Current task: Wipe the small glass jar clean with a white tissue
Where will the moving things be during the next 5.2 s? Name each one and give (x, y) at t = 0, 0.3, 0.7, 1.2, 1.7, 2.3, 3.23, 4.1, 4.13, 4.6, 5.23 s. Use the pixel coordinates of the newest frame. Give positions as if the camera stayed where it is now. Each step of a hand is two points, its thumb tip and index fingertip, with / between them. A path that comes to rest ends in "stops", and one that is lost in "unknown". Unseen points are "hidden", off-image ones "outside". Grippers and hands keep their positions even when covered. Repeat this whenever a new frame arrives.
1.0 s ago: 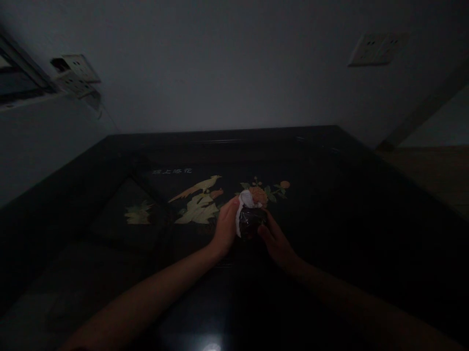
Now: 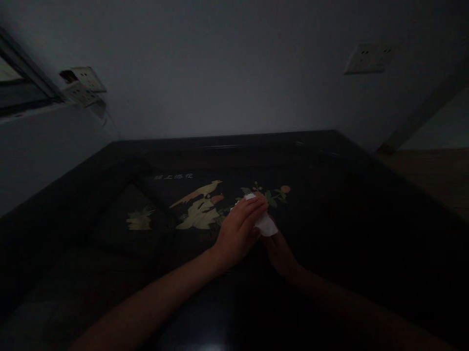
small glass jar: (256, 224) (257, 223) (252, 226) (250, 227) (250, 217) (256, 220) (258, 222) (252, 224) (252, 224) (257, 227) (259, 230)
white tissue: (262, 219) (244, 213) (246, 202) (249, 203) (239, 208) (243, 213) (245, 216) (245, 200) (245, 201) (244, 219) (252, 220)
left hand: (258, 229)/(269, 207) (240, 205)/(252, 202) (246, 204)/(250, 209) (244, 206)/(250, 213) (240, 202)/(247, 202) (243, 202)/(250, 194) (241, 205)/(253, 200) (242, 200)/(249, 208) (241, 200)/(248, 208) (238, 207)/(254, 204) (247, 218)/(260, 207)
right hand: (259, 230)/(254, 211) (263, 231)/(255, 211) (263, 233)/(253, 213) (260, 233)/(251, 211) (264, 216)/(259, 208) (258, 225)/(260, 208) (260, 232)/(256, 210) (266, 235)/(254, 211) (266, 235)/(253, 211) (258, 236)/(249, 213) (250, 237)/(248, 220)

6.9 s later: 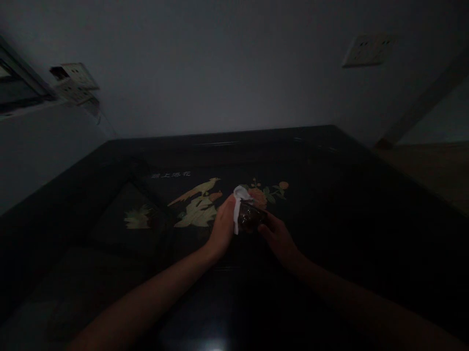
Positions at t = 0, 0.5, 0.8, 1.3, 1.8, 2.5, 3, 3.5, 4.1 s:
small glass jar: (251, 217) (249, 216) (259, 225) (249, 215) (251, 220) (251, 219) (248, 216) (258, 225) (246, 214)
white tissue: (239, 202) (237, 198) (256, 213) (240, 196) (239, 212) (238, 208) (238, 200) (255, 215) (238, 197)
left hand: (236, 196)/(248, 198) (234, 196)/(245, 200) (250, 212)/(262, 200) (237, 195)/(245, 202) (235, 200)/(250, 199) (236, 196)/(248, 197) (235, 196)/(244, 199) (250, 211)/(264, 202) (238, 197)/(243, 203)

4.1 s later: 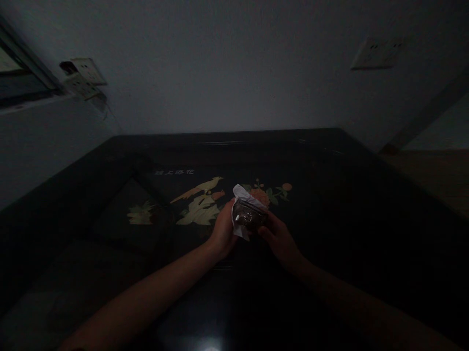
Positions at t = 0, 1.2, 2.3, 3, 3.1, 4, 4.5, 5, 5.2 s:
small glass jar: (249, 214) (250, 217) (259, 224) (254, 222) (255, 222) (249, 217) (262, 226) (251, 220) (249, 217)
white tissue: (242, 197) (243, 197) (251, 218) (244, 210) (246, 209) (243, 199) (257, 216) (239, 203) (241, 199)
left hand: (242, 198)/(246, 204) (245, 198)/(249, 202) (249, 207)/(263, 204) (243, 198)/(256, 200) (244, 199)/(258, 201) (244, 199)/(250, 206) (250, 211)/(265, 205) (241, 197)/(251, 201) (245, 200)/(250, 205)
right hand: (257, 226)/(250, 210) (259, 225)/(253, 210) (252, 230)/(258, 215) stops

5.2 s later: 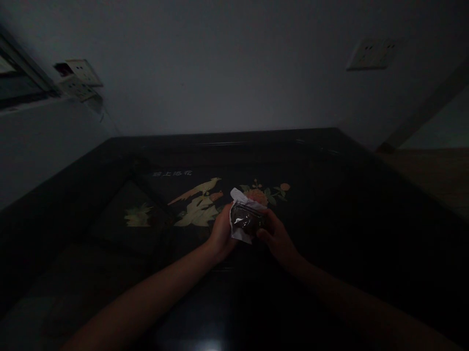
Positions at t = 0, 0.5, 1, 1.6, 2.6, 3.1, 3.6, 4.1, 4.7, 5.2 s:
small glass jar: (247, 218) (256, 227) (247, 219) (245, 219) (258, 219) (252, 216) (258, 226) (249, 222) (254, 224) (251, 222)
white tissue: (239, 200) (252, 219) (239, 200) (241, 203) (244, 213) (239, 205) (248, 218) (238, 202) (241, 213) (237, 204)
left hand: (243, 201)/(248, 206) (243, 214)/(260, 208) (239, 199)/(250, 203) (241, 203)/(249, 204) (243, 200)/(250, 192) (238, 198)/(249, 199) (242, 211)/(257, 203) (237, 200)/(247, 202) stops
right hand: (256, 231)/(253, 214) (252, 233)/(256, 219) (260, 229)/(252, 213) (254, 221)/(256, 206) (254, 222)/(253, 207) (259, 229)/(257, 208) (255, 235)/(259, 216) stops

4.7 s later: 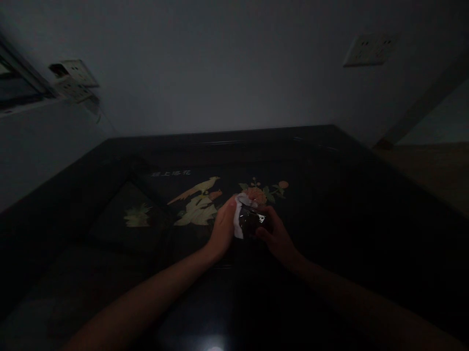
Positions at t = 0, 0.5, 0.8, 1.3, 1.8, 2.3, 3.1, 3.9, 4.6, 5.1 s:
white tissue: (239, 211) (236, 202) (247, 216) (237, 206) (237, 204) (255, 219) (239, 198) (241, 219) (240, 217) (239, 215)
left hand: (237, 199)/(249, 200) (238, 197)/(248, 201) (244, 207)/(258, 204) (236, 198)/(247, 200) (236, 199)/(246, 200) (248, 217)/(263, 211) (238, 199)/(248, 203) (238, 202)/(253, 204) (236, 204)/(251, 205) (236, 200)/(249, 202)

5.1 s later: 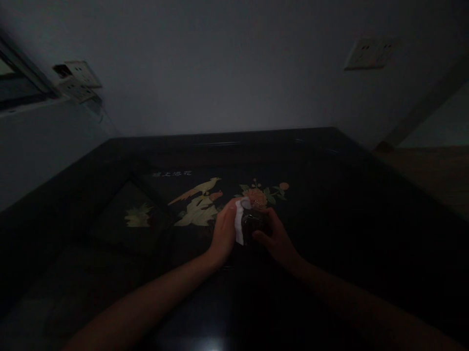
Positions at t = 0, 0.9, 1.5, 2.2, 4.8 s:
white tissue: (240, 216) (251, 219) (236, 202) (253, 221) (247, 209)
left hand: (237, 202)/(250, 204) (244, 214)/(259, 209) (236, 201)/(244, 204) (247, 216)/(262, 209) (252, 212)/(255, 202)

